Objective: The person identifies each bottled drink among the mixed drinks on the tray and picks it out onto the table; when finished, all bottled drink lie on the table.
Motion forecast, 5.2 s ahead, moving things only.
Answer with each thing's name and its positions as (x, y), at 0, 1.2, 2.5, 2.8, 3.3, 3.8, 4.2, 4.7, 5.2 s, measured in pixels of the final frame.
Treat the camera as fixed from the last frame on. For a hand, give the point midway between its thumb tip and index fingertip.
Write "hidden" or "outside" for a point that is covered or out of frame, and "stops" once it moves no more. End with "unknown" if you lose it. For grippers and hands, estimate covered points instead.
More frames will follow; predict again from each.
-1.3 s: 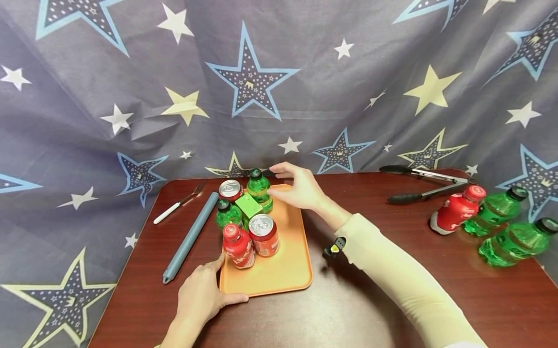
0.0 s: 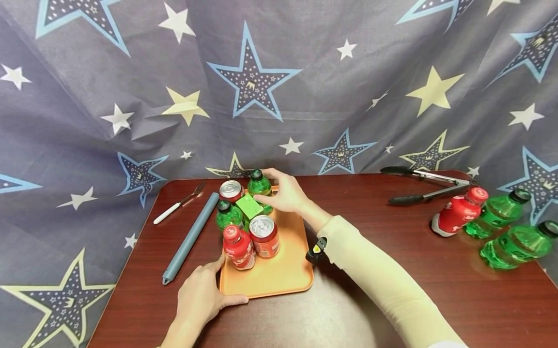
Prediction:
green soda bottle with black cap: (260, 189) (262, 187) (301, 171) (318, 174) (346, 178) (374, 184) (394, 190) (408, 199) (416, 209)
right hand: (251, 186) (248, 184) (286, 163) (302, 163) (331, 166) (361, 170) (380, 177) (394, 184) (403, 192)

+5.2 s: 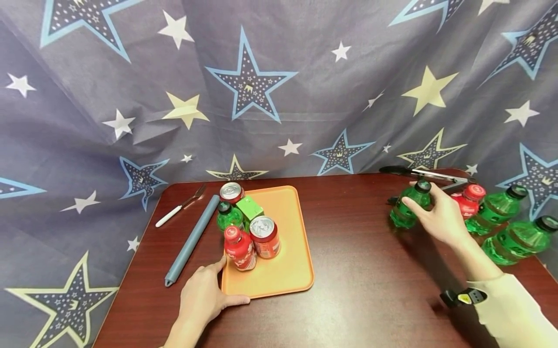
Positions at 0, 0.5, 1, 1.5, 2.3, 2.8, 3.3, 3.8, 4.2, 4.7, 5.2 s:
right hand: (401, 191) (406, 193) (408, 191) (403, 172) (350, 149) (304, 150) (265, 165) (236, 195) (226, 214) (219, 231) (216, 240)

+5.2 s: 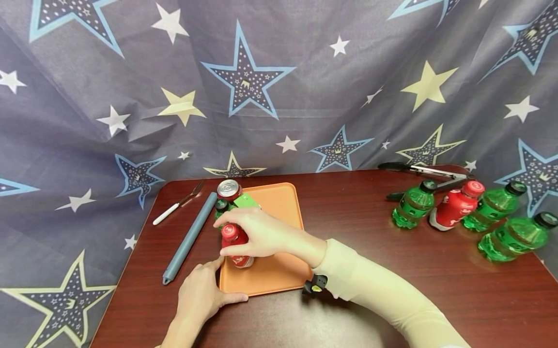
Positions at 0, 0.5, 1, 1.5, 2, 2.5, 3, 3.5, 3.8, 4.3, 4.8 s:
red cola bottle with red cap: (236, 246) (235, 247) (232, 251) (226, 229) (238, 210) (264, 192) (297, 185) (331, 182) (345, 184) (369, 191) (389, 203)
right hand: (214, 238) (225, 247) (219, 250) (215, 225) (227, 205) (251, 187) (284, 178) (320, 176) (335, 177) (359, 184) (382, 195)

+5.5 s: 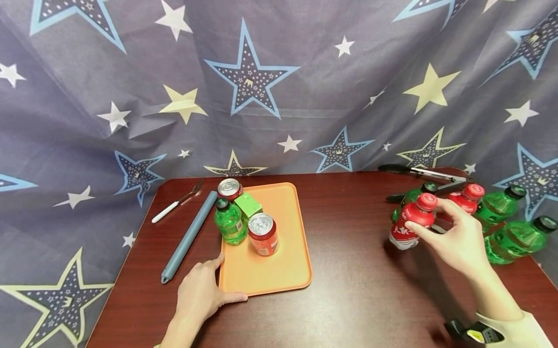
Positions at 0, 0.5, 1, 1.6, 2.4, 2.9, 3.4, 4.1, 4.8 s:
red cola bottle with red cap: (413, 221) (432, 227) (454, 232) (472, 236) (481, 241) stops
right hand: (409, 215) (429, 219) (453, 223) (473, 223) (481, 227) (485, 224) (499, 205) (443, 159) (352, 154)

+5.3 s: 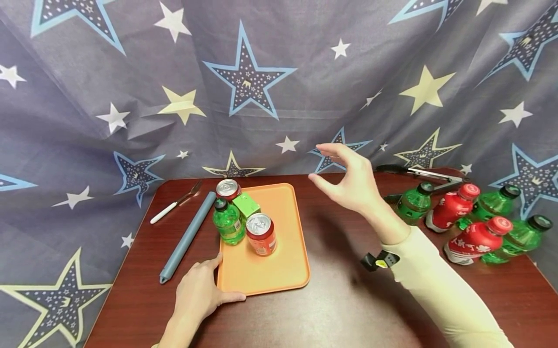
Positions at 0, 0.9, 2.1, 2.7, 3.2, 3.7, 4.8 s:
green soda bottle with black cap: (228, 221) (228, 221) (228, 221) (225, 223) (221, 225) (219, 226) (229, 186)
right hand: (308, 161) (259, 179) (214, 212) (210, 214) (211, 220) (208, 227) (216, 184)

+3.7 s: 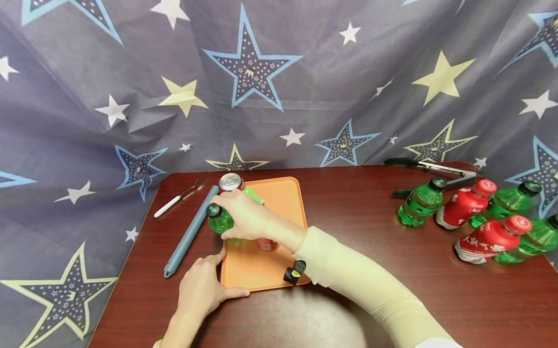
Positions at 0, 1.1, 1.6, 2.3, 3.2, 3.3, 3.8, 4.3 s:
green soda bottle with black cap: (221, 221) (231, 182) (256, 172) (293, 168) (330, 170) (333, 171) (351, 177) (370, 183)
right hand: (210, 223) (218, 181) (241, 168) (278, 162) (317, 164) (320, 165) (339, 169) (359, 176)

